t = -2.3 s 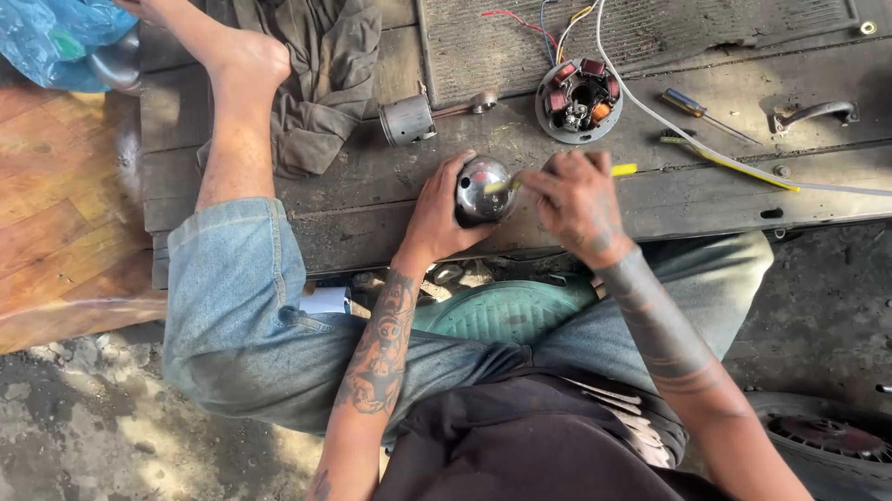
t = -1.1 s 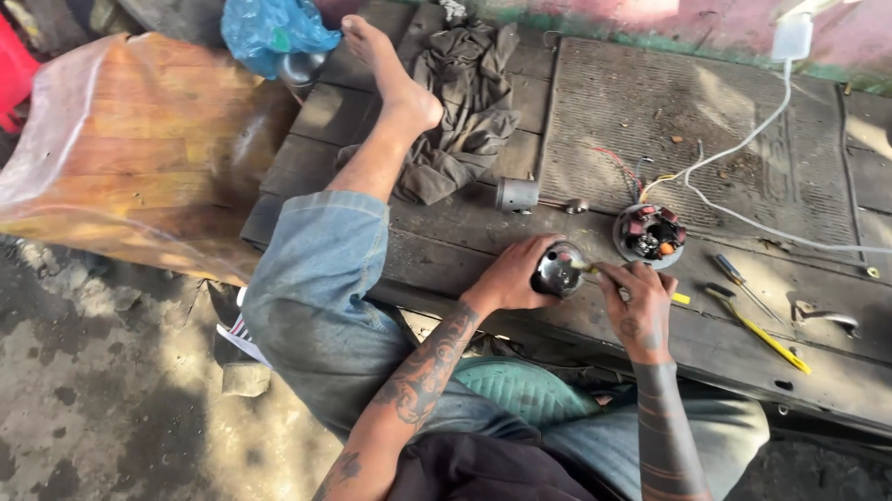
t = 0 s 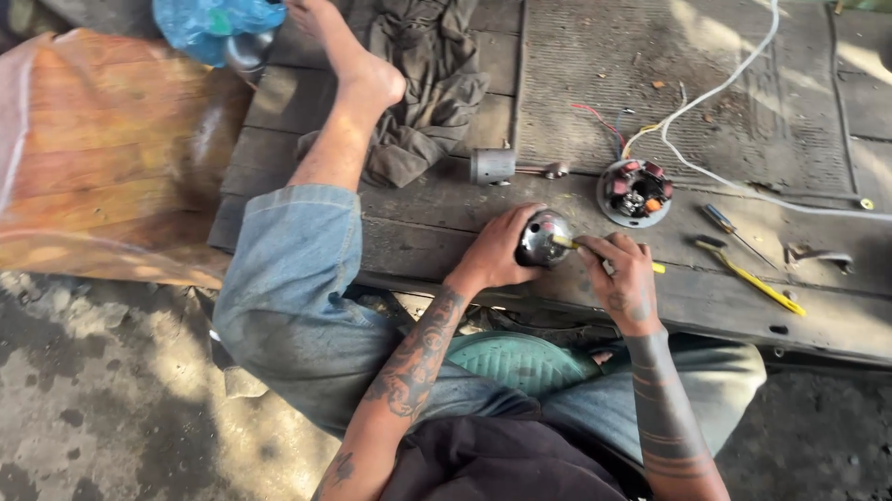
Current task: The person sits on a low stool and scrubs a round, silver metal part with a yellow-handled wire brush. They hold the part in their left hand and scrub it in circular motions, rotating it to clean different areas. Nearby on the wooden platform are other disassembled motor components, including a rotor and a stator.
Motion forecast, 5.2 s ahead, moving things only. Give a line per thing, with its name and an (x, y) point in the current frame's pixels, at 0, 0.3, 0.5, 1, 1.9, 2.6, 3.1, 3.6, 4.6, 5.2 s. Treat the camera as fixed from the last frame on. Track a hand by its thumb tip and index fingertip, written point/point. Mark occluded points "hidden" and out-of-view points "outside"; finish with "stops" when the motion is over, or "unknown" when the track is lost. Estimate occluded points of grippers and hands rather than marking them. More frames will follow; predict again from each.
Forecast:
yellow-handled wire brush: (608, 255) (630, 245) (625, 244) (624, 229) (630, 223) (625, 221) (630, 222) (618, 222) (603, 230) (609, 219)
left hand: (543, 278)/(548, 205) (549, 276)/(547, 207) (549, 278)/(546, 207) (549, 275)/(548, 210) (549, 278)/(547, 209) (542, 275)/(540, 210) (550, 273)/(543, 210) (544, 271)/(540, 208) (539, 268)/(543, 203) (532, 263)/(537, 200)
right hand: (577, 249)/(577, 241) (597, 243)/(598, 233) (594, 253)/(596, 237) (595, 242)/(590, 228) (597, 240)/(602, 228) (598, 236)/(596, 226) (598, 240)/(601, 227) (593, 245)/(591, 230) (572, 254)/(567, 245) (579, 242)/(573, 235)

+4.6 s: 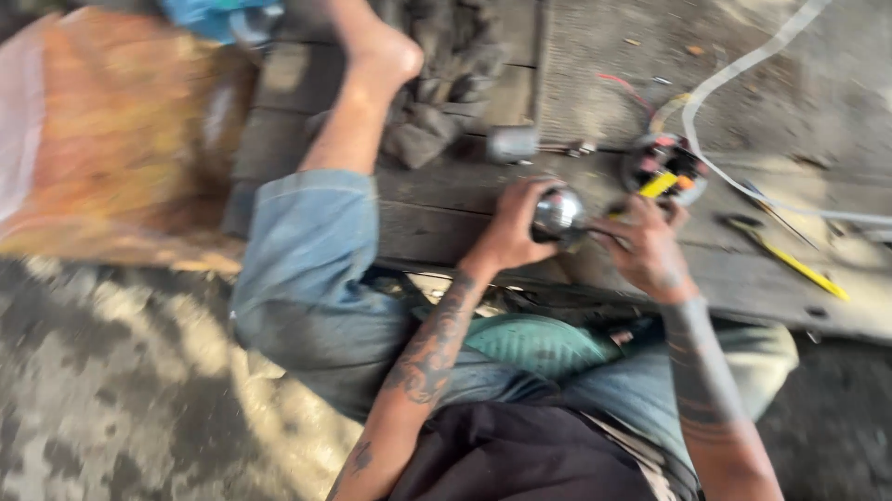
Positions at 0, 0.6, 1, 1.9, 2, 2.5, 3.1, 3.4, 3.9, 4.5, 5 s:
yellow-handled wire brush: (627, 210) (634, 198) (637, 197) (613, 272) (614, 273) (610, 275) (608, 276) (609, 275) (607, 273) (607, 273) (611, 266)
left hand: (559, 251)/(563, 183) (551, 247)/(557, 181) (551, 248)/(557, 184) (577, 240)/(574, 190) stops
right hand: (594, 236)/(588, 227) (601, 224)/(595, 216) (604, 213)/(601, 206) (605, 247)/(599, 219) (606, 246)/(603, 219) (597, 245)/(592, 218) (599, 250)/(595, 220) (598, 249)/(594, 218) (594, 253)/(589, 221) (592, 252)/(589, 219) (596, 251)/(594, 212)

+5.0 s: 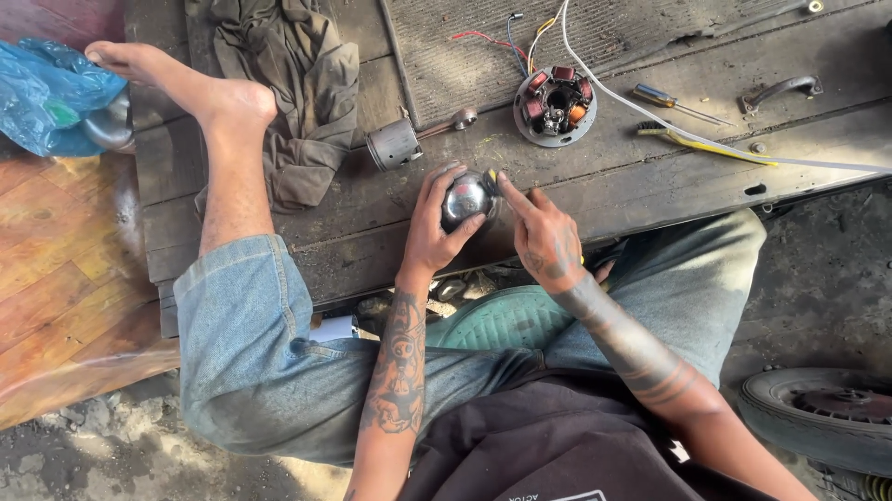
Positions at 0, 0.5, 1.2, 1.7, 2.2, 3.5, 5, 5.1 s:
yellow-handled wire brush: (538, 223) (539, 228) (538, 228) (537, 225) (532, 224) (511, 239) (505, 242) (505, 251)
left hand: (486, 210)/(466, 163) (486, 211)/(466, 165) (486, 211)/(466, 164) (484, 210)/(465, 163) (484, 210)/(464, 163) (476, 199)/(449, 160) stops
right hand: (520, 213)/(500, 177) (520, 218)/(499, 182) (523, 217)/(501, 184) (521, 217)/(499, 182) (515, 219)/(493, 182) (508, 217)/(503, 188) (496, 221)/(494, 189) (499, 230)/(497, 203)

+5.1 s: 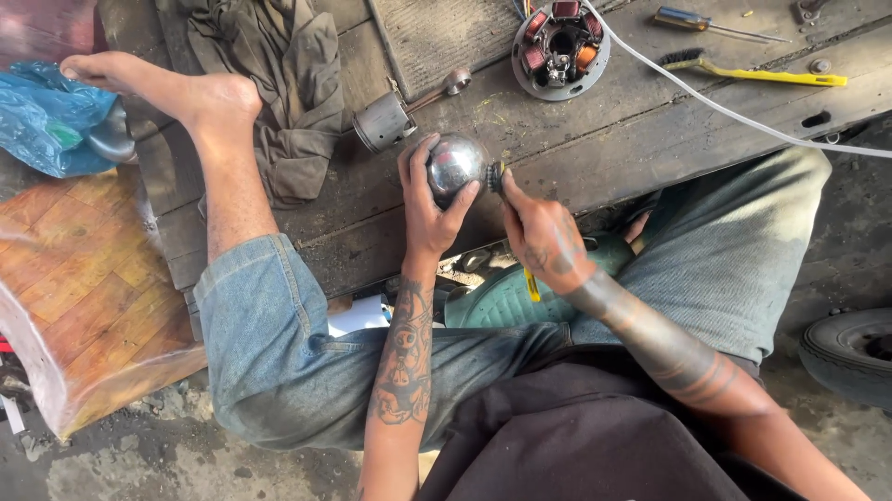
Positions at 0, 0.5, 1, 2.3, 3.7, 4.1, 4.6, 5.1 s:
yellow-handled wire brush: (517, 230) (517, 204) (515, 211) (509, 212) (510, 229) (509, 220) (509, 216) (517, 229)
right hand: (508, 208)/(503, 177) (511, 182)/(506, 148) (505, 189)/(500, 152) (499, 190)/(495, 156) (500, 209)/(493, 177) (498, 204)/(494, 169) (503, 196)/(496, 157) (508, 205)/(500, 177)

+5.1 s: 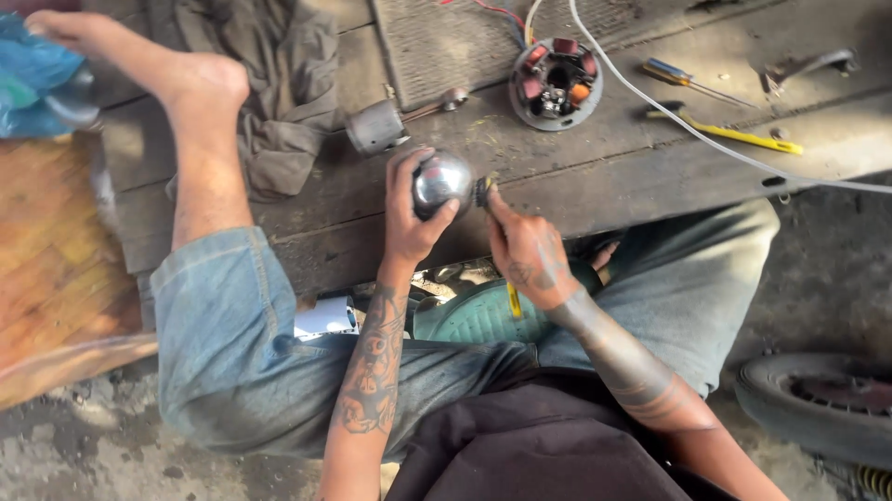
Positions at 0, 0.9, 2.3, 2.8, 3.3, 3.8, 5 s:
right hand: (494, 222)/(489, 193) (489, 207)/(485, 171) (492, 216)/(483, 184) (493, 218)/(488, 186) (490, 207)/(484, 178) (492, 222)/(485, 192) (491, 209)/(488, 172)

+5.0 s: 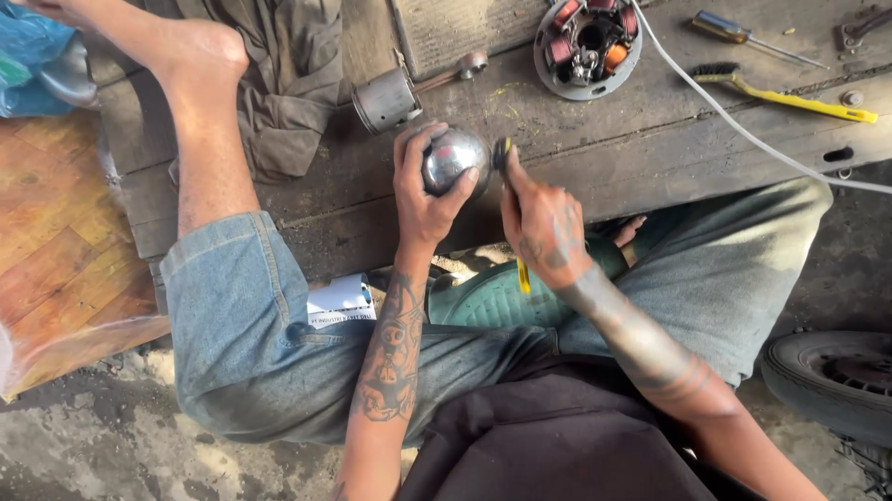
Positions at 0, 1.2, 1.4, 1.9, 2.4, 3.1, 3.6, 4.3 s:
yellow-handled wire brush: (514, 216) (512, 240) (516, 215) (515, 234) (516, 210) (515, 206) (512, 238) (511, 236)
left hand: (477, 169)/(442, 126) (480, 165)/(439, 123) (481, 166)/(440, 123) (480, 168)/(440, 125) (478, 164)/(439, 123) (477, 164)/(438, 123) (471, 162)/(440, 122) (444, 157)/(442, 123)
right hand: (508, 192)/(505, 151) (502, 217)/(501, 177) (510, 191)/(506, 154) (510, 210)/(503, 179) (507, 184)/(505, 147) (507, 182)/(499, 149) (506, 215)/(496, 178) (502, 217)/(493, 174)

